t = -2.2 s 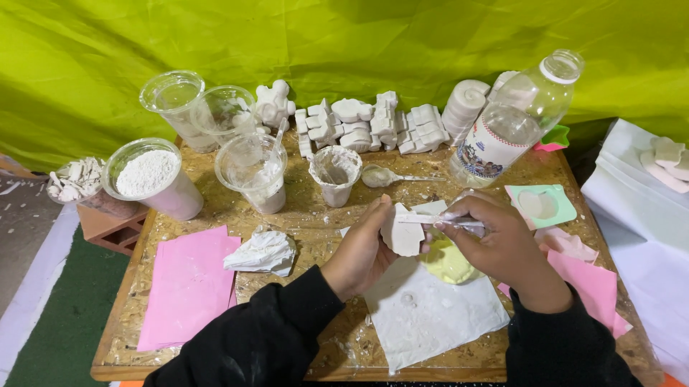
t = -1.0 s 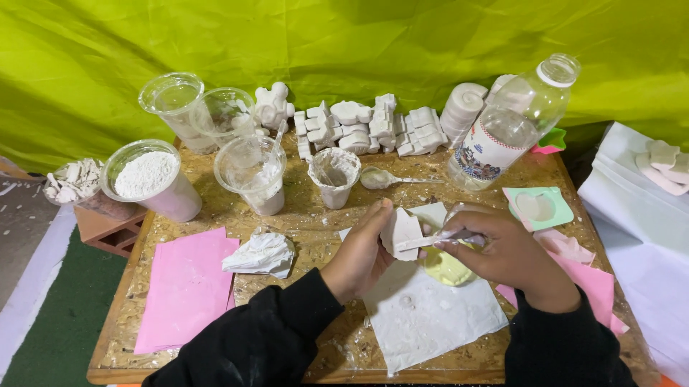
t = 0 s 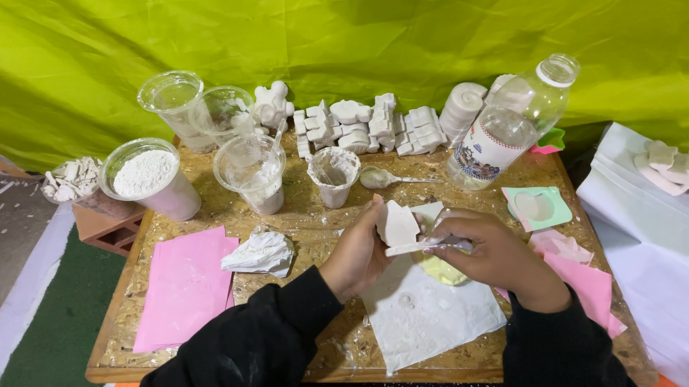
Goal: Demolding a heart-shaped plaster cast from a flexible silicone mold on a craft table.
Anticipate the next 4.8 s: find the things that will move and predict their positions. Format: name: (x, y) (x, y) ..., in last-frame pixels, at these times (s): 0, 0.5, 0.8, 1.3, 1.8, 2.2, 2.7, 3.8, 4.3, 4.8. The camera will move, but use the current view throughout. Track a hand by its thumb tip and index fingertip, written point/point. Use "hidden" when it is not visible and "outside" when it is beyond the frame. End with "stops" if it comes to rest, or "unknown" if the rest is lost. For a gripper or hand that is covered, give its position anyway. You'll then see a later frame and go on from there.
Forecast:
flat plaster-coated craft stick: (422, 246) (422, 246) (430, 219) (445, 207) (434, 221) (439, 210) (429, 259) (413, 217) (410, 231) (421, 217)
left hand: (378, 198)/(406, 207) (377, 199)/(397, 206) (388, 202)/(411, 211) (409, 225)/(412, 220) (395, 220)/(407, 217) (384, 211)/(399, 209) (365, 200)/(382, 198) (367, 196)/(408, 201) (365, 193)/(407, 204) (365, 193)/(413, 201)
right hand: (431, 245)/(435, 248) (432, 244)/(431, 247) (442, 223)/(445, 225) (438, 241)/(460, 193) (423, 252)/(438, 198) (435, 238)/(455, 188) (422, 256)/(405, 220) (437, 229)/(418, 219) (430, 237)/(416, 233) (436, 223)/(421, 214)

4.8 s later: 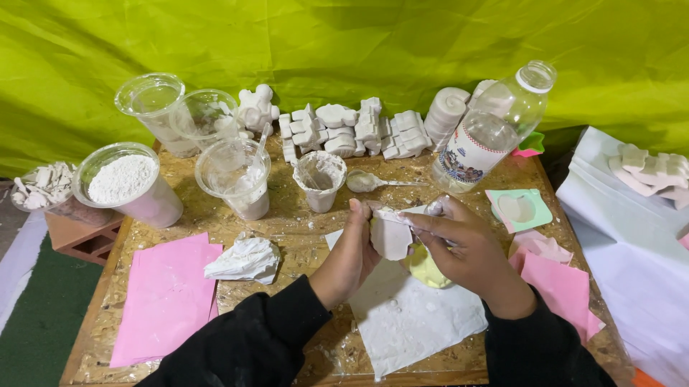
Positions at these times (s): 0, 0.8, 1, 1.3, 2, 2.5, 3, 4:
white shell-shaped plaster cast: (390, 235) (389, 236) (388, 235) (381, 228) (376, 222) (379, 222) (381, 222) (410, 226)
flat plaster-coated craft stick: (407, 220) (408, 223) (405, 229) (407, 235) (398, 270) (395, 284) stops
left hand: (351, 197)/(399, 204) (352, 200)/(395, 212) (349, 196)/(393, 210) (337, 192)/(382, 207) (332, 188)/(371, 204) (360, 207)/(372, 205) (366, 205)/(372, 209) (425, 263)/(397, 199)
right hand: (421, 227)/(407, 218) (423, 231)/(412, 222) (423, 235)/(413, 232) (424, 240)/(417, 237) (410, 269)/(400, 270) (439, 231)/(442, 229) (509, 173)/(509, 165) (427, 223)/(422, 194)

